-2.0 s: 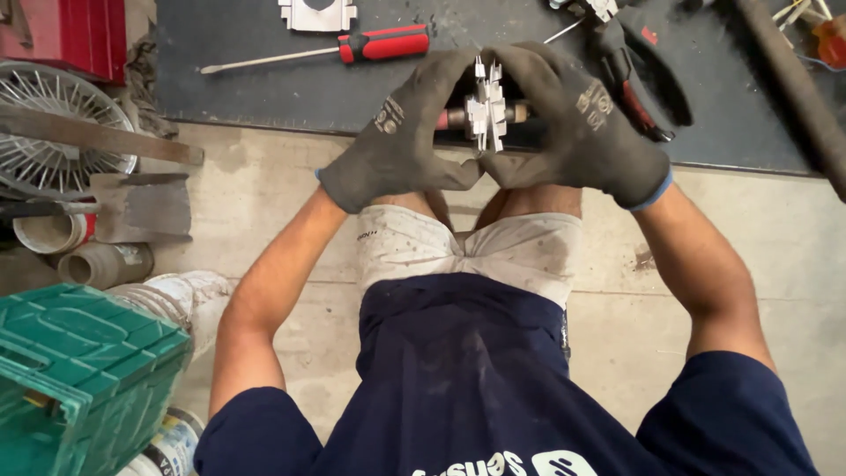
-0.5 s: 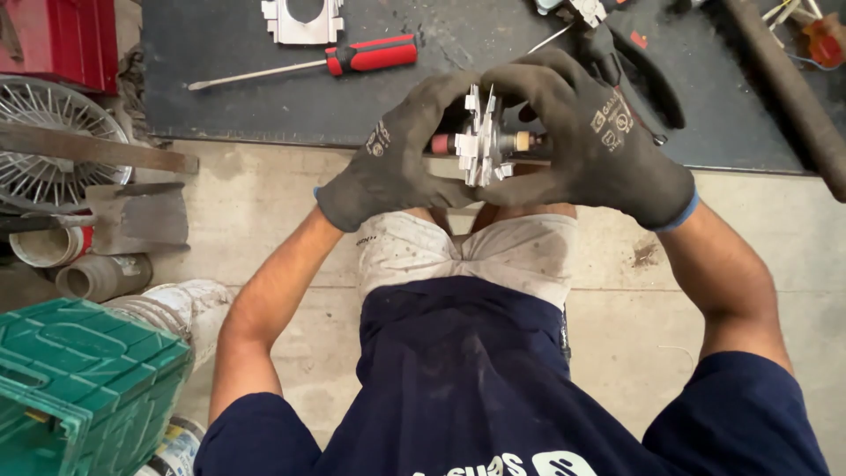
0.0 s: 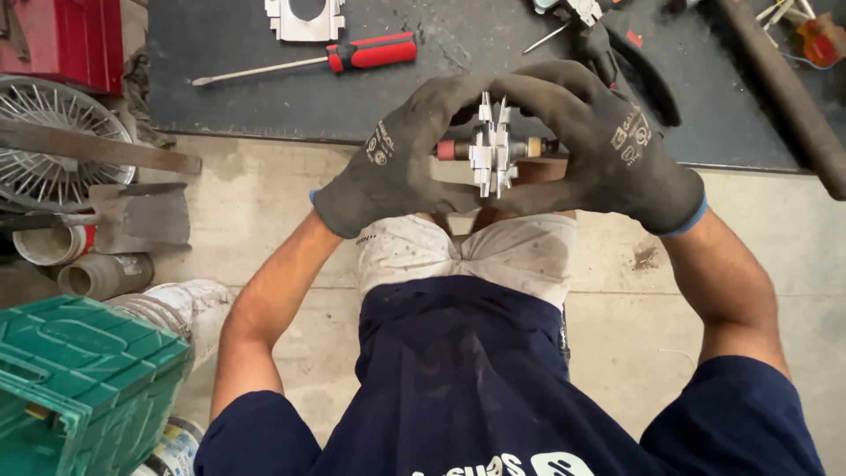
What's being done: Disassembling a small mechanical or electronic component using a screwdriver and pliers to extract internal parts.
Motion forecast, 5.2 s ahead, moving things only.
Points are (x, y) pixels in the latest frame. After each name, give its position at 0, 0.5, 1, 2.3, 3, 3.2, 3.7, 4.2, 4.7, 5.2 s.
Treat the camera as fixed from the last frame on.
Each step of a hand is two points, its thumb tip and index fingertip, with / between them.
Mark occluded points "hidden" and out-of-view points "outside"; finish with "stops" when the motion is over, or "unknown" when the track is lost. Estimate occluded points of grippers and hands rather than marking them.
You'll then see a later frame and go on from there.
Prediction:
magnetron core with metal fins: (493, 149) (495, 150) (497, 146) (494, 142) (494, 145) (486, 154) (483, 175) (478, 200) (480, 189) (471, 174)
left hand: (473, 206)/(485, 86) (478, 203)/(485, 89) (479, 207)/(490, 85) (476, 203)/(488, 82) (476, 207)/(485, 86) (472, 214)/(482, 96) (463, 226)/(490, 132) (462, 258)/(486, 162) (457, 226)/(487, 161) (466, 227)/(461, 120)
right hand: (502, 198)/(498, 86) (503, 199)/(499, 88) (503, 193)/(498, 85) (499, 196)/(498, 81) (499, 198)/(495, 88) (509, 217)/(515, 68) (497, 222)/(486, 125) (497, 252)/(479, 162) (500, 245)/(482, 145) (486, 231)/(479, 120)

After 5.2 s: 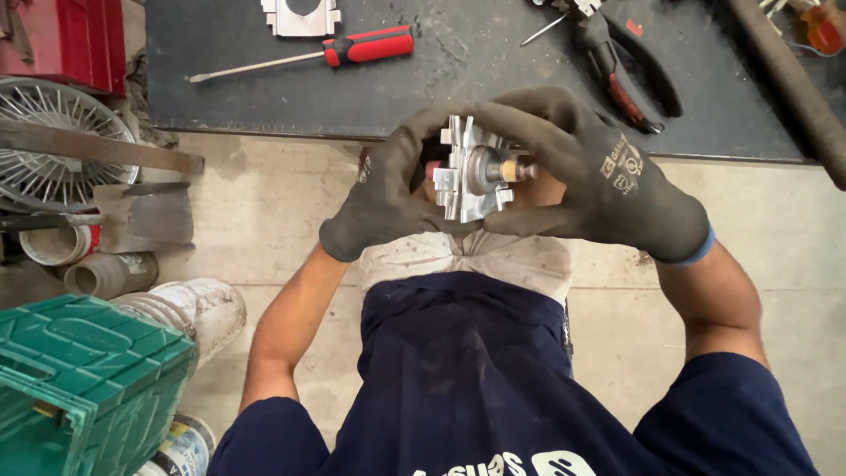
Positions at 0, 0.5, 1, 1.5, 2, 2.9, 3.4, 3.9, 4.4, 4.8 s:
magnetron core with metal fins: (473, 169) (472, 199) (473, 190) (474, 187) (489, 210) (488, 219) (484, 197) (488, 228) (481, 203) (482, 227)
left hand: (469, 223)/(463, 114) (467, 238)/(455, 146) (464, 253)/(462, 131) (473, 241)/(462, 131) (481, 251)/(479, 162) (480, 261)/(475, 176) (475, 244)/(469, 147) (480, 264)/(477, 178) (478, 239)/(460, 159) (479, 265)/(470, 180)
right hand: (488, 227)/(482, 114) (485, 255)/(478, 142) (487, 243)/(479, 127) (494, 227)/(480, 126) (492, 253)/(490, 160) (496, 266)/(493, 172) (494, 229)/(482, 143) (498, 269)/(492, 179) (501, 241)/(474, 149) (499, 263)/(483, 177)

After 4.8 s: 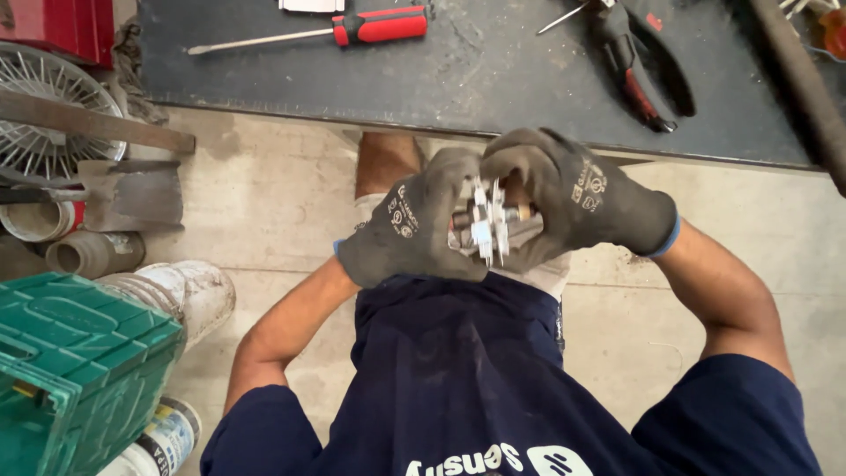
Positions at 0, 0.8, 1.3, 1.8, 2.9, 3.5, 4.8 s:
left hand: (483, 258)/(478, 171) (487, 250)/(481, 157) (482, 272)/(477, 190) (479, 243)/(481, 153) (514, 264)/(501, 151) (491, 291)/(478, 152) (486, 206)/(490, 158)

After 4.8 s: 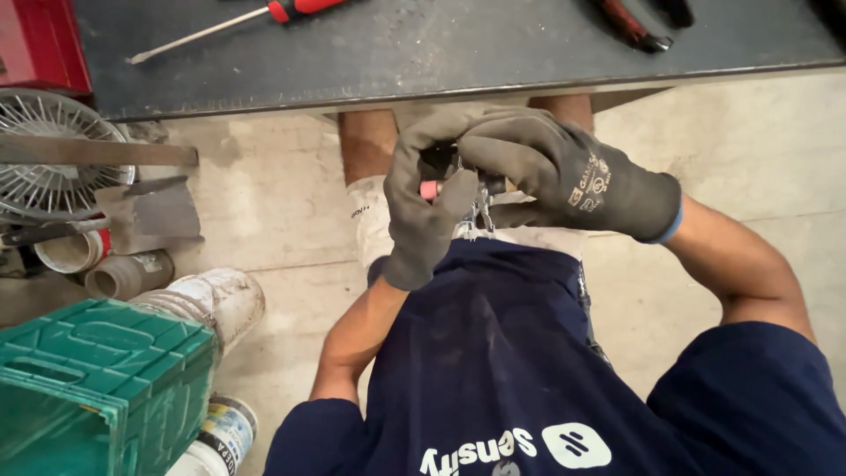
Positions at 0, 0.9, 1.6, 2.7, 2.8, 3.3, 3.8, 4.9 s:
magnetron core with metal fins: (473, 189) (454, 185) (441, 208) (481, 228) (478, 218) (478, 206) (481, 226) (461, 152)
left hand: (466, 180)/(461, 129) (411, 174)/(447, 130) (390, 224)/(448, 161) (490, 280)/(472, 173) (491, 274)/(469, 169) (503, 241)/(472, 148) (498, 276)/(474, 165) (453, 190)/(438, 103)
right hand: (492, 222)/(470, 150) (463, 232)/(461, 128) (437, 236)/(441, 158) (490, 280)/(482, 167) (491, 276)/(485, 166) (486, 254)/(481, 147) (492, 282)/(484, 175) (504, 178)/(486, 120)

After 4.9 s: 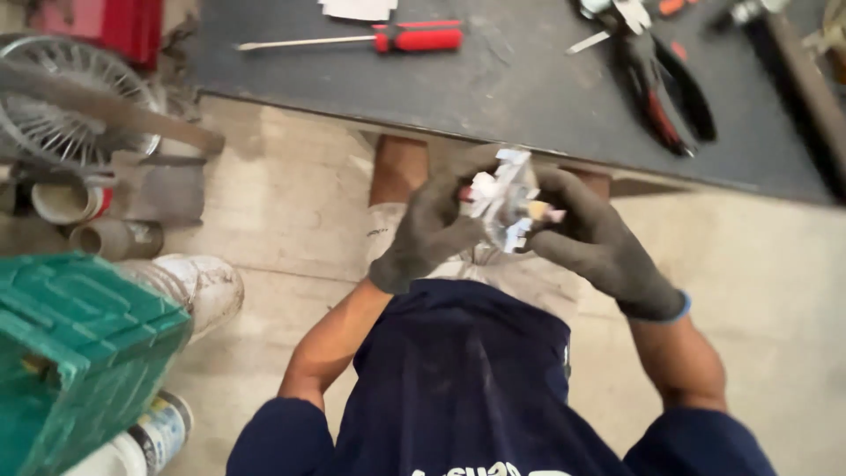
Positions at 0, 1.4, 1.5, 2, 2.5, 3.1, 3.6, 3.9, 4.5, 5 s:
magnetron core with metal fins: (504, 201) (533, 92) (538, 87) (558, 67) (552, 74) (568, 42) (563, 38) (535, 92) (532, 98) (530, 107)
left hand: (494, 232)/(496, 155) (545, 115)/(545, 64) (553, 108)/(552, 59) (570, 80)/(547, 52) (543, 66)/(553, 57) (543, 57)/(517, 38) (572, 69)/(534, 24) (524, 72)/(517, 63) (549, 116)/(543, 56) (511, 162)/(533, 52)
right hand: (534, 232)/(527, 179) (533, 108)/(545, 76) (533, 105)/(546, 73) (552, 79)/(567, 51) (559, 85)/(565, 66) (573, 69)/(609, 38) (597, 68)/(626, 33) (526, 147)/(570, 31) (498, 150)/(564, 50) (529, 158)/(551, 60)

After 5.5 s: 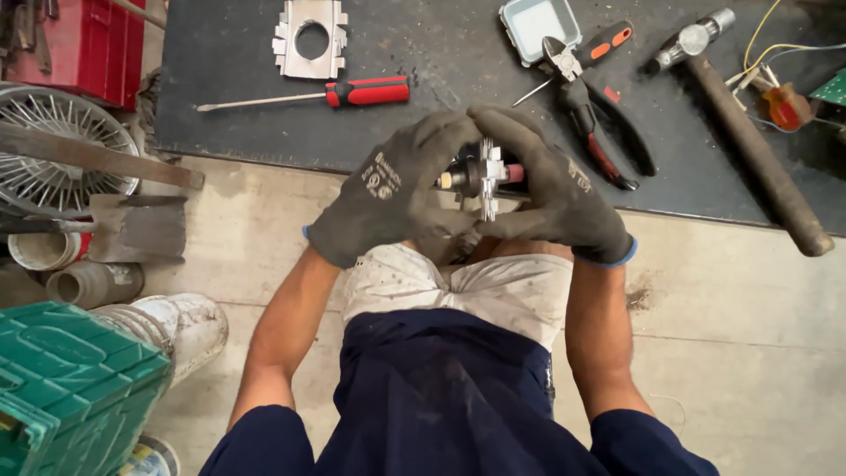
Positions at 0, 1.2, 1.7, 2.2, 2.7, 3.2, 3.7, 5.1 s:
magnetron core with metal fins: (484, 177) (511, 136) (494, 131) (489, 131) (494, 109) (443, 111) (441, 102) (473, 157)
black and red cutting pliers: (594, 107) (594, 107) (594, 107) (594, 107) (594, 107) (609, 103) (678, 88) (539, 264)
left hand: (467, 220)/(477, 132) (495, 174)/(492, 150) (483, 157)/(462, 125) (479, 149)/(469, 135) (480, 184)/(425, 76) (456, 180)/(449, 109) (460, 137)/(447, 90) (477, 207)/(468, 112)
right hand: (482, 236)/(478, 121) (477, 169)/(539, 108) (485, 158)/(507, 107) (477, 162)/(502, 116) (507, 164)/(535, 140) (594, 139)/(627, 102) (665, 142)/(656, 134) (548, 292)/(517, 283)

